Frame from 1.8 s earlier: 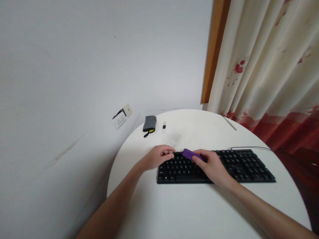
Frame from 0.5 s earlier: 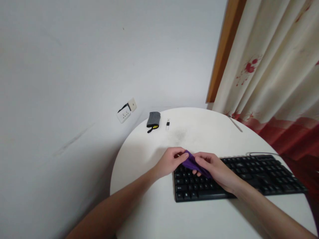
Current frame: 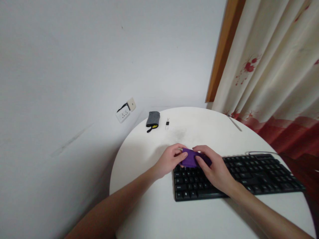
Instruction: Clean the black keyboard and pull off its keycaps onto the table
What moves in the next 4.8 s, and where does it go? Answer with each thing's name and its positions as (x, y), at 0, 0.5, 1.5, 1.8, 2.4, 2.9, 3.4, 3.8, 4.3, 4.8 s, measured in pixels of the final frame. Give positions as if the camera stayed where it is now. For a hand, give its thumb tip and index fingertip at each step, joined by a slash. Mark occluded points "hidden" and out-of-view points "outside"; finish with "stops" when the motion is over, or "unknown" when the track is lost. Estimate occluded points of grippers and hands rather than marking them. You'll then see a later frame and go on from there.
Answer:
purple cleaning brush: (193, 159) (190, 161) (178, 186) (177, 167) (182, 168) (180, 186) (179, 182) (187, 160) (179, 188) (180, 182)
left hand: (190, 154)/(189, 152) (182, 149)/(182, 150) (177, 162)/(176, 165) (176, 163)/(175, 165) (178, 162)/(176, 165) stops
right hand: (198, 158)/(193, 152) (191, 167)/(183, 160) (180, 188)/(174, 189) (182, 170)/(174, 171) (188, 173)/(179, 172) (186, 188)/(178, 191) (184, 189)/(179, 193) (191, 164)/(184, 164) (185, 188)/(178, 192) (186, 191)/(182, 195)

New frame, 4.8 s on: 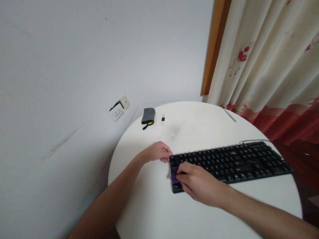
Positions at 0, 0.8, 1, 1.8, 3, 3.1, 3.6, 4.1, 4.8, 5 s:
purple cleaning brush: (176, 175) (180, 195) (181, 171) (181, 166) (178, 181) (178, 186) (186, 191) (180, 185) (183, 184) (185, 183)
right hand: (182, 184)/(178, 188) (188, 200)/(183, 205) (187, 172)/(180, 175) (186, 170)/(179, 171) (186, 183)/(178, 186) (187, 190)/(181, 195) (193, 192)/(191, 201) (186, 188)/(181, 193) (188, 187)/(188, 193) (190, 184)/(191, 190)

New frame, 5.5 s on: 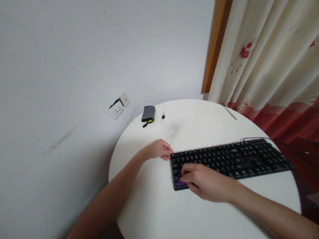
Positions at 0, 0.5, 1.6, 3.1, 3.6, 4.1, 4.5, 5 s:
purple cleaning brush: (181, 181) (182, 155) (172, 188) (182, 159) (174, 181) (183, 168) (189, 153) (178, 174)
right hand: (188, 184)/(182, 190) (188, 158)/(181, 161) (180, 192)/(173, 195) (187, 163)/(182, 164) (180, 187)/(175, 190) (188, 172)/(185, 176) (193, 158)/(187, 159) (184, 176)/(177, 179)

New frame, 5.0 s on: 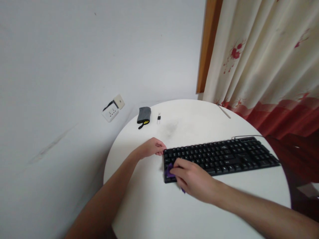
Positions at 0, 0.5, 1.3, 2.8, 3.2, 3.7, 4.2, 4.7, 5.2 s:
purple cleaning brush: (171, 172) (174, 166) (173, 172) (194, 141) (172, 198) (196, 181) (181, 191) (174, 183) (176, 186)
right hand: (177, 174)/(171, 177) (180, 171)/(174, 172) (179, 174)/(173, 178) (197, 143)/(192, 143) (181, 205)/(177, 212) (202, 186)/(196, 186) (188, 202)/(181, 199) (177, 193)/(174, 193) (184, 197)/(174, 193)

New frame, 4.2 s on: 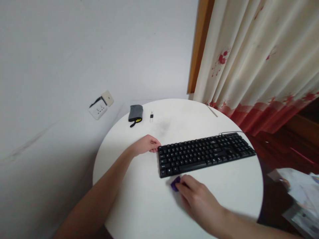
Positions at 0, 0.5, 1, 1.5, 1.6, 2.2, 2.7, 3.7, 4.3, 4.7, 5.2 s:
purple cleaning brush: (176, 184) (169, 177) (171, 180) (158, 174) (173, 151) (165, 170) (185, 143) (172, 159) (170, 170) (180, 153) (166, 163)
right hand: (183, 192)/(176, 191) (172, 187)/(169, 187) (179, 189)/(170, 187) (166, 179)/(160, 181) (179, 153)/(173, 156) (170, 174)/(168, 178) (188, 146)/(183, 149) (177, 161)/(171, 163) (176, 176)/(173, 178) (183, 155)/(178, 156) (171, 172)/(166, 171)

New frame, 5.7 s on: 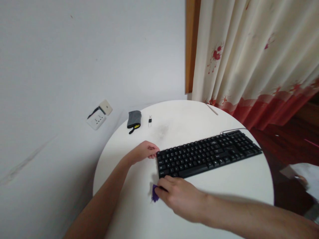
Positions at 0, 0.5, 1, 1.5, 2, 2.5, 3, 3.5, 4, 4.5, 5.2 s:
purple cleaning brush: (156, 193) (160, 181) (153, 159) (156, 197) (157, 173) (171, 147) (168, 160) (168, 173) (186, 145) (167, 169) (168, 174)
left hand: (160, 152)/(159, 156) (159, 152)/(160, 156) (153, 155)/(153, 159) (158, 155)/(159, 157) (159, 153)/(159, 156) stops
right hand: (164, 194)/(158, 192) (168, 183)/(162, 186) (157, 157)/(155, 161) (162, 193)/(162, 199) (163, 178)/(158, 181) (177, 150)/(171, 152) (175, 160)/(169, 164) (173, 176)/(169, 178) (190, 146)/(184, 146) (173, 171)/(166, 172) (174, 174)/(167, 176)

